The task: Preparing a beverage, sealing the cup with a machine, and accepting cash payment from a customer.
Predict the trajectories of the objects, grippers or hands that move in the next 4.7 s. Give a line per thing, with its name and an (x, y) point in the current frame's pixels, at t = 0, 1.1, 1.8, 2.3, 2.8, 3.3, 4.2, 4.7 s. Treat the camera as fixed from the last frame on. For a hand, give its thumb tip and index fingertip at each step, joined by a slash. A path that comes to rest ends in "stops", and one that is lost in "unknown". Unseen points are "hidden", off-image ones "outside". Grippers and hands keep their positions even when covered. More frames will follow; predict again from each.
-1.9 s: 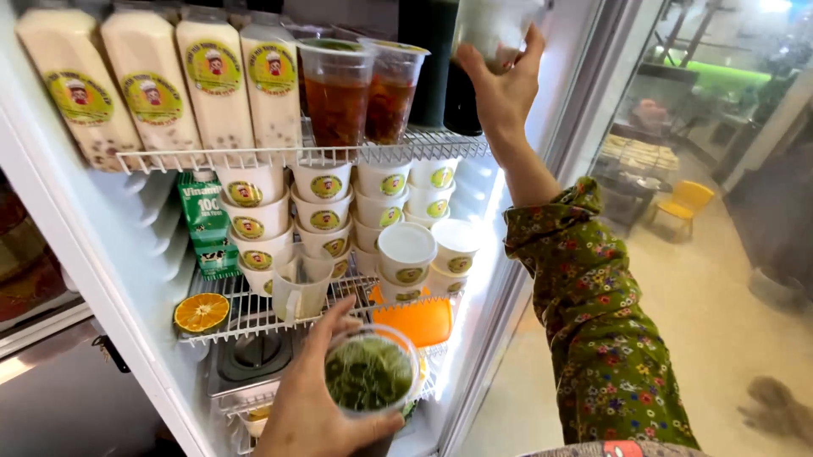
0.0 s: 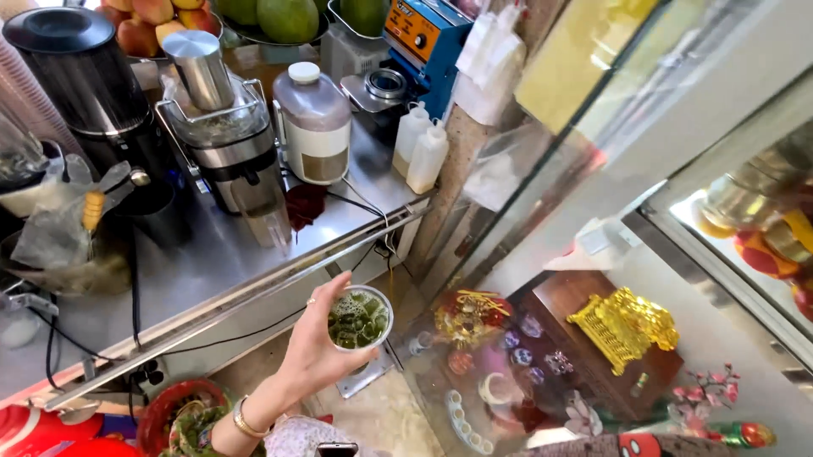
clear plastic cup of green iced drink: (358, 319) (404, 31) (403, 90) (395, 95) stops
sliding metal cup tray of the sealer: (373, 90) (373, 90) (373, 90) (373, 90) (381, 107) (378, 102) stops
left hand: (374, 351)/(347, 274) (411, 29)/outside (406, 92)/(397, 56) (387, 98)/(351, 91) (381, 117)/(355, 131) (381, 111)/(353, 123) stops

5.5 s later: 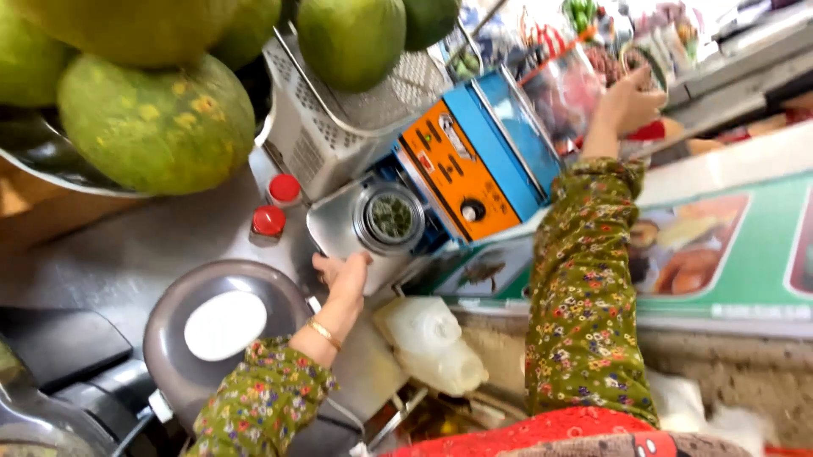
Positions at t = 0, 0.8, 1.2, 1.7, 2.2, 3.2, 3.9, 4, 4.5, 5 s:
sliding metal cup tray of the sealer: (361, 227) (367, 233) (368, 235) (372, 229) (375, 232) (400, 211) stops
roll of printed clear sealing film: (567, 94) (566, 94) (559, 91) (571, 88) (568, 91) (568, 92) (589, 101) (588, 103) (559, 106) (522, 122)
left hand: (368, 259)/(316, 258) (370, 264)/(320, 262) (371, 268)/(324, 262) (372, 264)/(330, 258) (373, 262)/(337, 256) (420, 234)/(403, 215) (413, 277)/(395, 234) (394, 303)/(380, 256) (322, 322)/(310, 288) (333, 321)/(322, 290)
right hand: (636, 65)/(640, 88) (625, 102)/(627, 107) (615, 93)/(623, 103) (612, 108)/(612, 118) (603, 101)/(610, 109) (602, 104)/(618, 110) (499, 94)/(499, 90) (496, 116)/(493, 111) (501, 102)/(516, 104) (440, 159)/(443, 159)

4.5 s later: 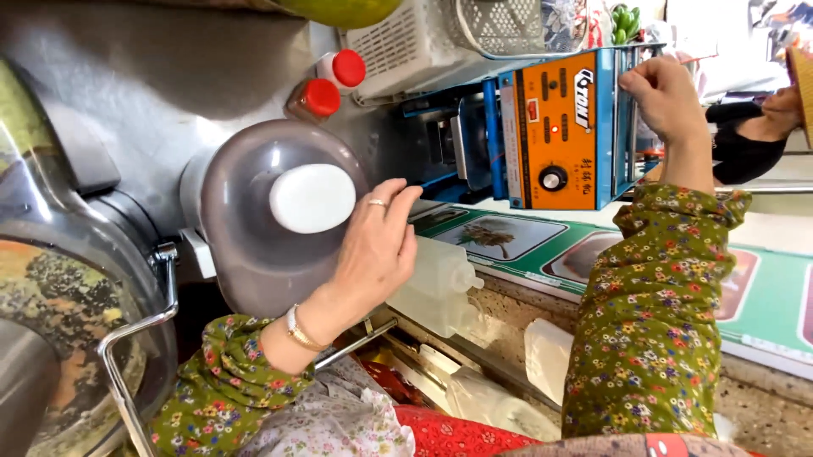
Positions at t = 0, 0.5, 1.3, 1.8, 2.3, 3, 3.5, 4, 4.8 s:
left hand: (407, 228)/(414, 188) (413, 230)/(418, 195) (415, 240)/(421, 204) (416, 242)/(422, 207) (414, 240)/(420, 208) (409, 235)/(414, 212) (408, 233)/(414, 213) (409, 232)/(416, 211) (484, 157)/(485, 125)
right hand: (621, 78)/(631, 87) (562, 109)/(563, 110) (477, 180)/(490, 158) (480, 200)/(491, 182) (457, 183)/(461, 162) (485, 81)/(485, 77) (462, 181)/(483, 150) (461, 186)/(479, 152) (474, 181)/(480, 159)

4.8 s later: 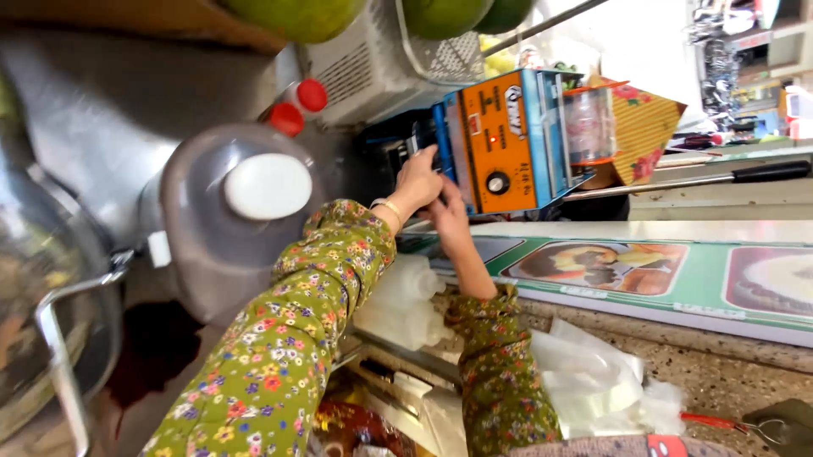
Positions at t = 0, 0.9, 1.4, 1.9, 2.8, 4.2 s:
left hand: (437, 172)/(436, 145) (444, 169)/(446, 168) (438, 178)/(441, 180) (440, 210)/(441, 210) (440, 141)/(441, 143) (448, 148)/(473, 173)
right hand: (429, 193)/(434, 174) (559, 145)/(557, 139) (552, 125)/(538, 145) (555, 123)/(540, 145) (566, 121)/(548, 137) (565, 123)/(550, 144)

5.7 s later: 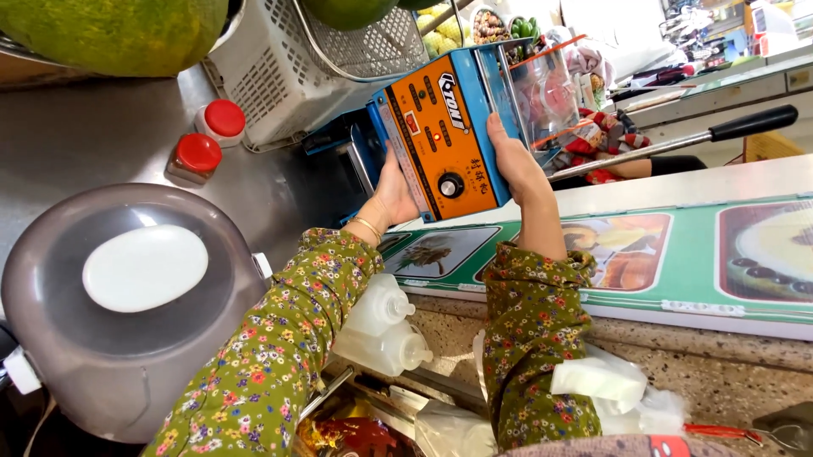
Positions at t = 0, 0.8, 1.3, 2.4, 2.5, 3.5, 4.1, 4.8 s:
left hand: (390, 134)/(444, 142) (393, 149)/(439, 168) (395, 147)/(442, 165) (381, 141)/(445, 160) (382, 142)/(446, 160) (399, 138)/(449, 150) (361, 143)/(370, 154) (374, 149)/(379, 152)
right hand: (495, 114)/(474, 141) (534, 74)/(542, 56) (530, 73)/(531, 73) (513, 99)/(512, 144) (504, 107)/(503, 152) (489, 117)/(483, 153) (506, 113)/(508, 146) (528, 166)/(525, 161)

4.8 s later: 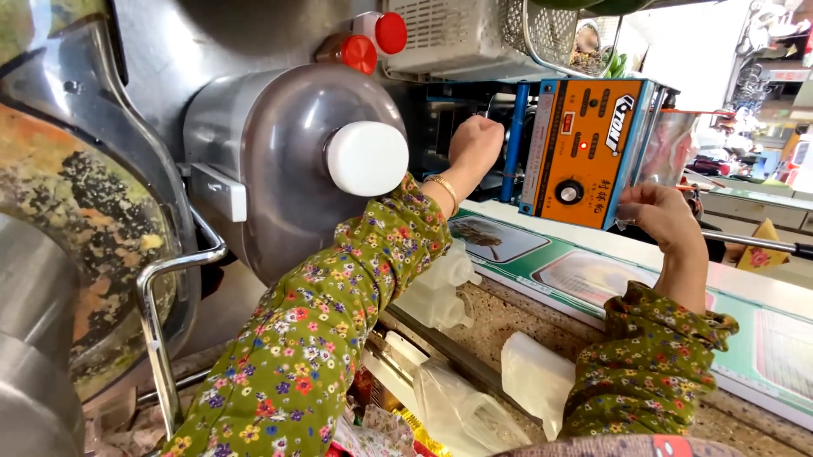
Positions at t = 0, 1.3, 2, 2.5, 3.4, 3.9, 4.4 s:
roll of printed clear sealing film: (668, 150) (668, 148) (680, 147) (704, 164) (715, 168) (699, 164) (691, 152)
left hand: (497, 126)/(496, 130) (497, 132)/(496, 133) (515, 132)/(525, 119) (540, 109)/(534, 106) (643, 225)/(664, 212) (609, 224)/(639, 203) (509, 234)/(525, 223)
right hand: (623, 209)/(621, 202) (663, 186)/(646, 192) (645, 198)/(634, 200) (662, 213)/(649, 213) (687, 214)/(679, 211) (677, 215)/(670, 214) (657, 188)/(657, 199)

